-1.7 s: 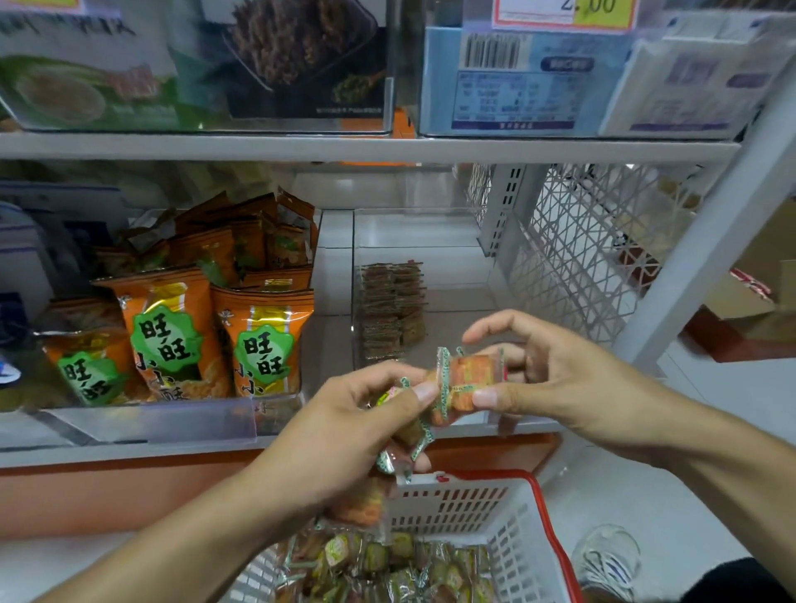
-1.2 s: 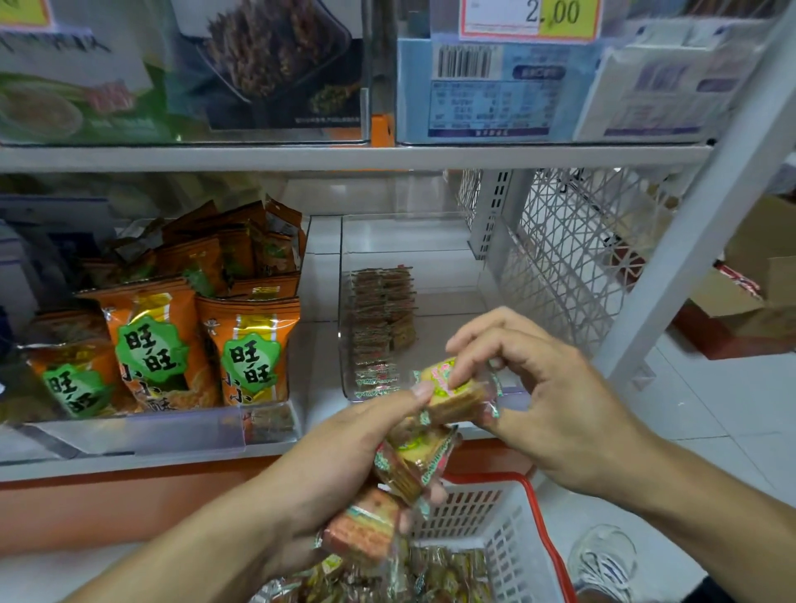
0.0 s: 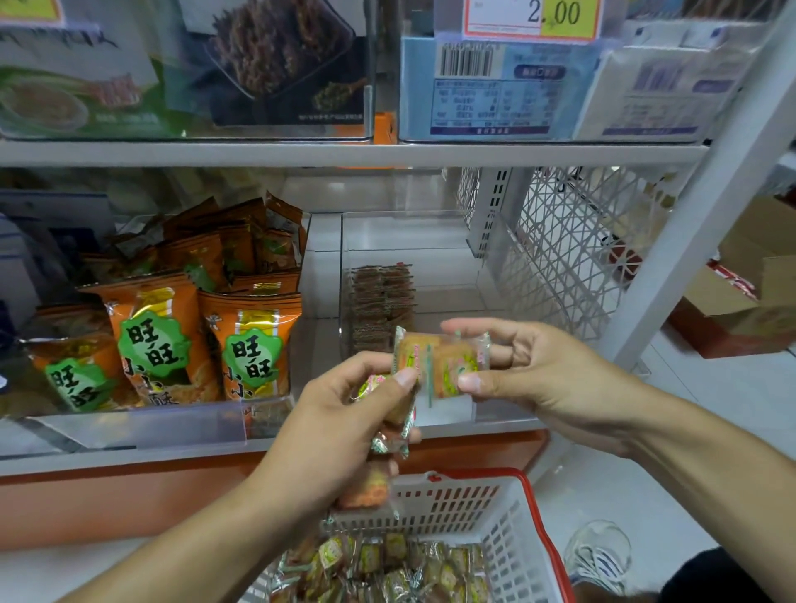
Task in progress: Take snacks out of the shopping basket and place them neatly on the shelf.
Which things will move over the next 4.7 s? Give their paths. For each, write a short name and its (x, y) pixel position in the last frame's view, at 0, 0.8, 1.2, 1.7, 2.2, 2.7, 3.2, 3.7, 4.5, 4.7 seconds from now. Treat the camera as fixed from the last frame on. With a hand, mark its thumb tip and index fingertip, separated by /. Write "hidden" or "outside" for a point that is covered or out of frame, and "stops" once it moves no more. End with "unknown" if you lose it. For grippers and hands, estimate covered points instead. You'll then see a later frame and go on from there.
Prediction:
small stack of wrapped snacks: (442, 367) (413, 329) (405, 325) (406, 324) hidden hidden hidden hidden hidden hidden
bunch of wrapped snacks: (383, 433) (396, 431) (392, 423) (393, 434) (383, 429) (387, 394) (394, 430) (411, 390) (436, 428) (436, 412)
left hand: (414, 376)/(421, 377) (396, 378)/(366, 330) (378, 367)/(344, 328) (383, 376)/(333, 323) (348, 358)/(358, 332) (296, 385)/(302, 294) (351, 378)/(353, 296) (351, 331)/(401, 360) (416, 405)/(419, 421) (368, 358)/(397, 398)
right hand: (465, 391)/(440, 335) (423, 340)/(422, 303) (417, 340)/(413, 317) (400, 336)/(413, 304) (362, 403)/(351, 378) (410, 418)/(373, 397) (387, 449)/(346, 390) (408, 412)/(407, 369) (429, 464)/(398, 371) (426, 446)/(411, 381)

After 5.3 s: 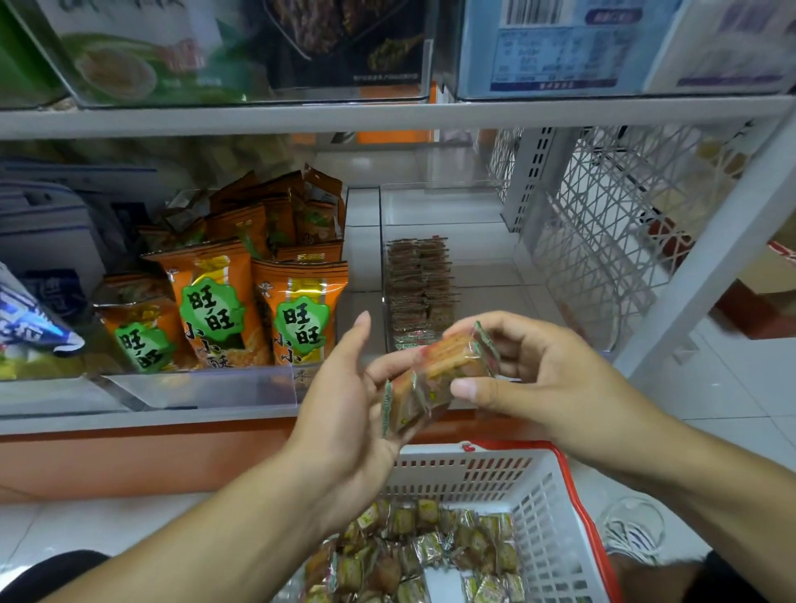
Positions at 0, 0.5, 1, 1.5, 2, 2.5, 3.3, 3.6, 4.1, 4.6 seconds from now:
bunch of wrapped snacks: (442, 374) (432, 379) (431, 375) (448, 324) (445, 326) (446, 328) stops
handful of wrapped snacks: hidden hidden hidden hidden hidden hidden hidden hidden (426, 537) (435, 508)
left hand: (370, 316)/(448, 360) (379, 321)/(437, 331) (389, 311)/(420, 293) (418, 327)/(387, 294) (419, 342)/(389, 298) (427, 469)/(414, 425) (389, 533)/(372, 484) (381, 551)/(385, 500) (397, 550)/(388, 522) (413, 521)/(409, 525)
right hand: (456, 393)/(446, 344) (461, 410)/(440, 366) (442, 409)/(418, 351) (457, 341)/(447, 312) (447, 346)/(470, 291) (434, 332)/(425, 328) (427, 572)/(435, 493) (429, 570)/(426, 503) (438, 557)/(417, 511) (437, 536)/(418, 493)

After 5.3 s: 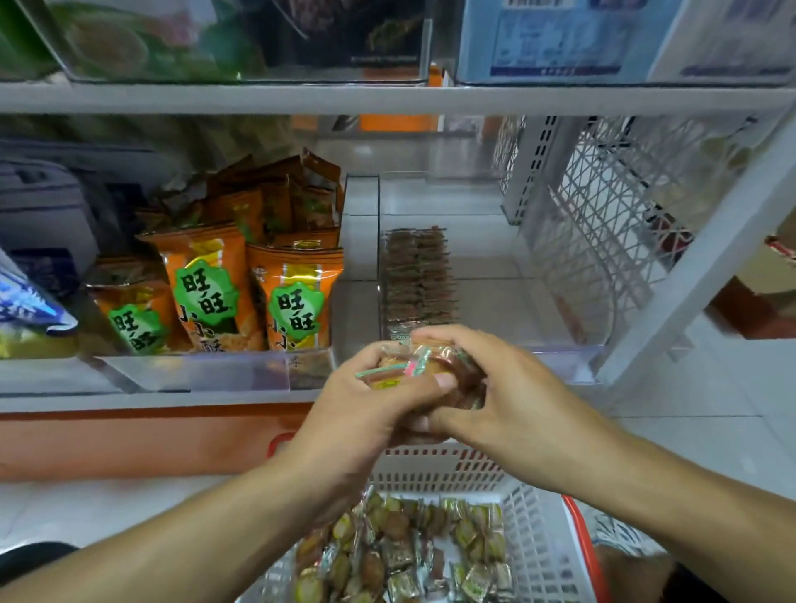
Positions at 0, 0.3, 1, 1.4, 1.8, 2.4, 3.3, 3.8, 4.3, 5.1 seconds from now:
handful of wrapped snacks: (429, 373) (411, 352) (415, 384) (434, 372) (438, 368) (442, 374) (482, 391) (489, 402) (479, 325) (452, 368)
yellow-label wrapped snack: (383, 378) (369, 391) (366, 409) (375, 408) (376, 404) (383, 397) (391, 362) (408, 374) (371, 360) (374, 365)
left hand: (458, 382)/(439, 357) (403, 336)/(424, 333) (423, 376)/(434, 375) (434, 376)/(455, 356) (428, 373)/(453, 352) (445, 363)/(455, 343) (438, 420)/(442, 404) (465, 386)/(469, 368) (412, 349)/(371, 316) (345, 297)/(383, 325)
right hand: (414, 424)/(410, 333) (452, 334)/(426, 299) (479, 327)/(479, 300) (475, 359)/(477, 290) (467, 361)/(463, 331) (465, 396)/(462, 344) (502, 408)/(463, 326) (502, 424)/(473, 364) (480, 345)/(477, 304) (449, 301)/(455, 302)

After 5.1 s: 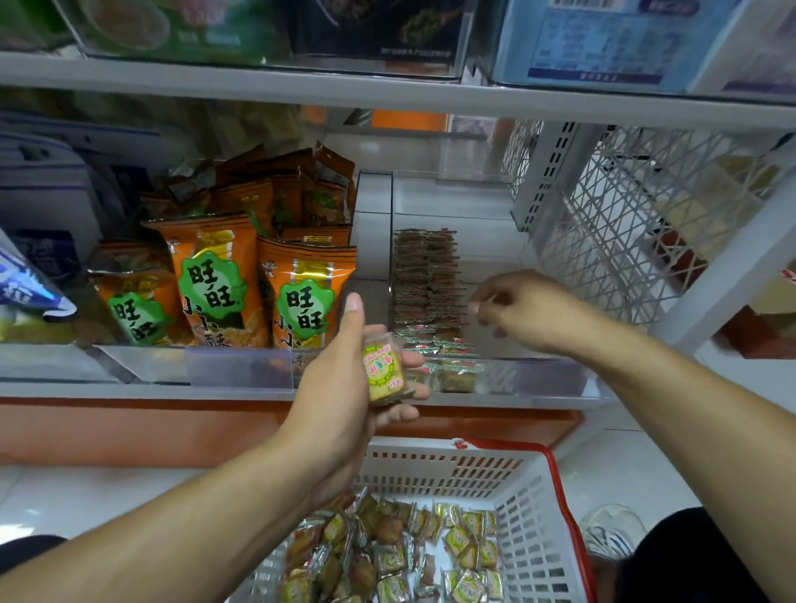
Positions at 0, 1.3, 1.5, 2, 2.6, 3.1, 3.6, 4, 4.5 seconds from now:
yellow-label wrapped snack: (383, 369) (398, 370) (395, 369) (395, 360) (481, 260) (475, 262) (464, 248) stops
left hand: (357, 297)/(393, 328) (393, 340)/(391, 318) (377, 319)/(399, 319) (375, 307)/(400, 315) (450, 274)/(428, 257) (482, 374)/(469, 351) (480, 360)/(475, 351) (480, 372)/(478, 325) (447, 422)/(445, 319)
right hand: (460, 306)/(465, 308) (457, 332)/(448, 320) (453, 333)/(447, 318) (453, 314)/(444, 315) (484, 262)/(494, 249) (473, 263)/(481, 258) (479, 249)/(475, 241) (497, 258)/(479, 250) (495, 342)/(499, 357)

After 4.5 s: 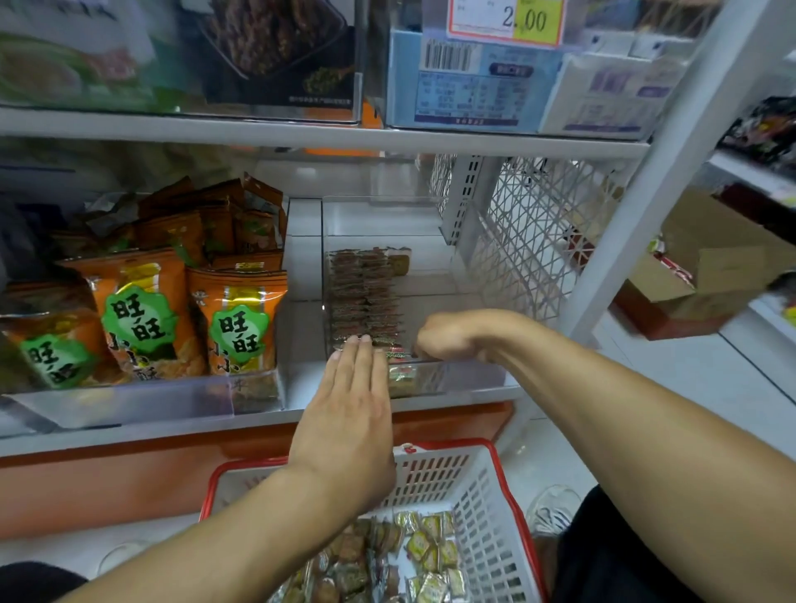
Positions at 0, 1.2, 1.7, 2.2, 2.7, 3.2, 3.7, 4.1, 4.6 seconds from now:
handful of yellow-label snacks: hidden hidden hidden hidden (309, 564) (315, 551) (332, 404) (337, 374) (358, 420)
few orange wrapped snacks: hidden hidden hidden hidden (341, 571) (383, 534) (418, 411) (427, 382) (421, 397)
left hand: (387, 425)/(377, 330) (275, 575)/(283, 524) (302, 599)/(310, 539) (311, 599)/(306, 555) (309, 572)/(303, 546) (331, 541)/(321, 538) (327, 408)/(365, 362) (370, 376)/(362, 351) (412, 412)/(411, 382)
right hand: (428, 347)/(432, 360) (356, 551)/(343, 521) (348, 562)/(329, 533) (348, 574)/(327, 546) (347, 579)/(335, 568) (392, 532)/(385, 520) (417, 427)/(412, 417) (426, 392)/(406, 370) (401, 394)/(385, 376)

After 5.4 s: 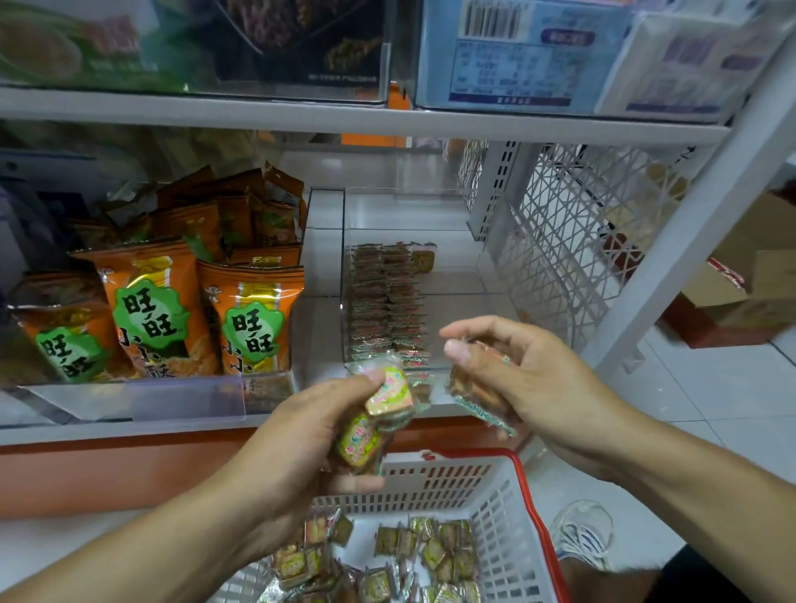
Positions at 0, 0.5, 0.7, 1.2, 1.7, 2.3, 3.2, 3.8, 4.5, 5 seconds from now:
handful of yellow-label snacks: (373, 416) (386, 422) (386, 422) (393, 432) (395, 417) (396, 402) (381, 420) (380, 381) (400, 328) (420, 334)
few orange wrapped snacks: (480, 385) (450, 373) (465, 389) (472, 374) (455, 389) (475, 345) (430, 369) (450, 340) (462, 284) (431, 265)
left hand: (386, 374)/(399, 396) (402, 379)/(393, 412) (406, 383)/(398, 413) (415, 388)/(407, 426) (404, 381)/(410, 401) (410, 381)/(414, 389) (423, 402)/(410, 391) (405, 374)/(397, 366) (418, 320)/(413, 334) (441, 321)/(429, 335)
right hand: (451, 354)/(437, 346) (445, 393)/(426, 342) (459, 420)/(430, 371) (468, 387)/(443, 350) (436, 382)/(423, 384) (478, 330)/(462, 332) (445, 372)/(407, 364) (459, 351)/(418, 329) (451, 304)/(455, 271) (441, 277)/(440, 263)

